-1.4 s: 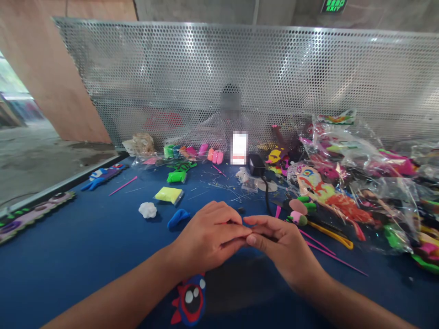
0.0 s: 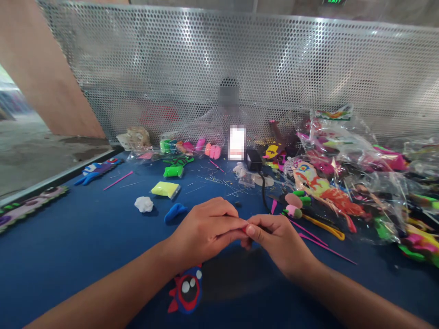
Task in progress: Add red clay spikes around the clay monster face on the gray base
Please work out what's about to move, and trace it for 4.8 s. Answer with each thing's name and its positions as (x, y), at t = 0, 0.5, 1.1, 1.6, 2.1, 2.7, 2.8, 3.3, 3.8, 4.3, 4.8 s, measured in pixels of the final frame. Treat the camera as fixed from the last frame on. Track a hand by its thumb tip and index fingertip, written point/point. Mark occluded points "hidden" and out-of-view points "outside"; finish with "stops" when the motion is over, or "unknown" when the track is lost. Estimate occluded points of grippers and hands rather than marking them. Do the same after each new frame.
red clay lump in plastic wrap: hidden hidden hidden hidden hidden (219, 223) (219, 223) (230, 223) (219, 224) stops
left hand: (245, 234)/(250, 228) (243, 230)/(249, 224) (246, 234)/(247, 226) (241, 226)/(245, 224) (240, 225)/(247, 225) (230, 231)/(234, 209) (226, 233)/(224, 220) (242, 238)/(242, 213) (230, 233)/(228, 221) (230, 234)/(226, 219) (244, 232)/(249, 213)
right hand: (243, 226)/(242, 240) (245, 224)/(243, 236) (247, 218)/(249, 241) (246, 222)/(242, 232) (247, 224)/(243, 230) (260, 206)/(266, 221) (261, 203)/(268, 222) (243, 220)/(240, 223) (254, 206)/(251, 205) (249, 213)/(244, 208) (246, 218)/(250, 233)

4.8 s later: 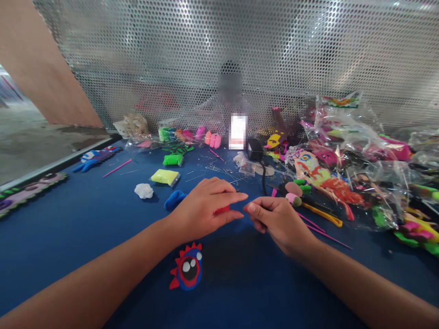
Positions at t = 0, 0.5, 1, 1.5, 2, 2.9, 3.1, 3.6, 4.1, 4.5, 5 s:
left hand: (243, 217)/(248, 200) (242, 209)/(248, 208) (241, 210)/(247, 209) (243, 216)/(248, 211) (245, 220)/(256, 215) (245, 217)/(251, 209) (246, 218)/(252, 212) (244, 215)/(251, 209) (245, 216)/(253, 210) (244, 216)/(253, 209) (242, 212)/(250, 209)
right hand: (246, 204)/(250, 218) (246, 207)/(242, 217) (246, 209)/(241, 216) (241, 213)/(242, 223) (247, 216)/(248, 225) (243, 214)/(244, 220) (245, 214)/(247, 226) (248, 211)/(247, 222) (250, 210)/(251, 227) (247, 214)/(247, 223) (248, 209)/(250, 224)

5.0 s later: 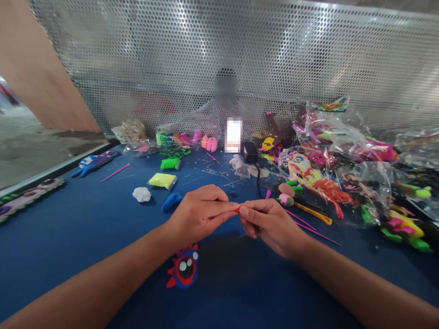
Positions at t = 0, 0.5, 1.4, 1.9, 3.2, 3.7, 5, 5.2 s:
clay monster face on gray base: (210, 263) (210, 263) (216, 257) (220, 238) (236, 238) (237, 239) (238, 237) (237, 231)
small red clay spike: (238, 210) (247, 199) (244, 200) (244, 201) (240, 215) (238, 215) (240, 214) (239, 210)
left hand: (235, 213)/(242, 209) (214, 212)/(219, 198) (206, 265)/(193, 219) (219, 236)/(190, 198) (234, 221)/(204, 191) (236, 219)/(205, 189) (239, 219)/(207, 187) (247, 227)/(207, 188)
right hand: (241, 209)/(243, 224) (250, 197)/(248, 201) (254, 205)/(249, 193) (256, 206)/(249, 197) (250, 224)/(247, 220) (249, 225)/(248, 223) (248, 231)/(246, 231) (248, 225)/(245, 224)

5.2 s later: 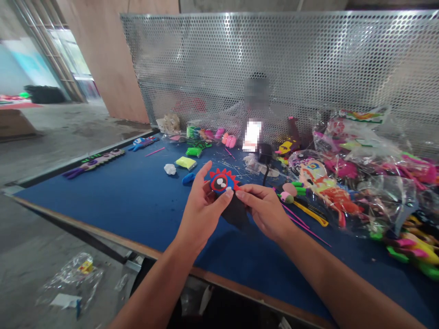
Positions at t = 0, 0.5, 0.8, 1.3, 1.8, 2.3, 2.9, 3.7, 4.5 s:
clay monster face on gray base: (229, 197) (230, 199) (229, 198) (230, 197) (219, 203) (210, 222) (210, 226) stops
red clay lump in plastic wrap: (217, 187) (217, 187) (217, 187) (217, 187) (217, 187) (217, 187) (212, 185) (219, 168) (213, 170)
small red clay spike: (236, 188) (239, 189) (238, 188) (238, 187) (225, 190) (208, 207) (206, 211) stops
left hand: (233, 190)/(213, 164) (236, 191)/(218, 169) (232, 188)/(217, 171) (233, 186)/(220, 174) (212, 184)/(206, 177) (204, 213)/(194, 193) (196, 199)/(200, 190) (227, 182)/(224, 187) (227, 181)/(220, 190)
right hand: (237, 194)/(236, 195) (239, 191)/(237, 194) (243, 189)/(238, 190) (240, 192)/(236, 197) (230, 204)/(224, 200) (222, 223)/(215, 213) (223, 194)/(223, 189) (230, 180)/(229, 185) (231, 180)/(229, 184)

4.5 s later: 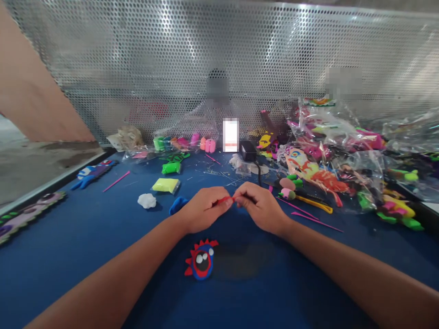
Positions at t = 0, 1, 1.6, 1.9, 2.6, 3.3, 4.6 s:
red clay lump in plastic wrap: (222, 201) (228, 219) stops
left hand: (232, 201)/(225, 213) (237, 203)/(244, 200) (238, 209)/(246, 198) (239, 204)/(245, 203) (238, 204)/(244, 200) (240, 208)/(251, 198) (237, 203)/(240, 201)
right hand: (236, 198)/(234, 204) (241, 199)/(241, 199) (241, 199)/(239, 207) (242, 199)/(244, 211) (241, 201)/(243, 211) (245, 198)/(242, 207) (243, 200)/(244, 214)

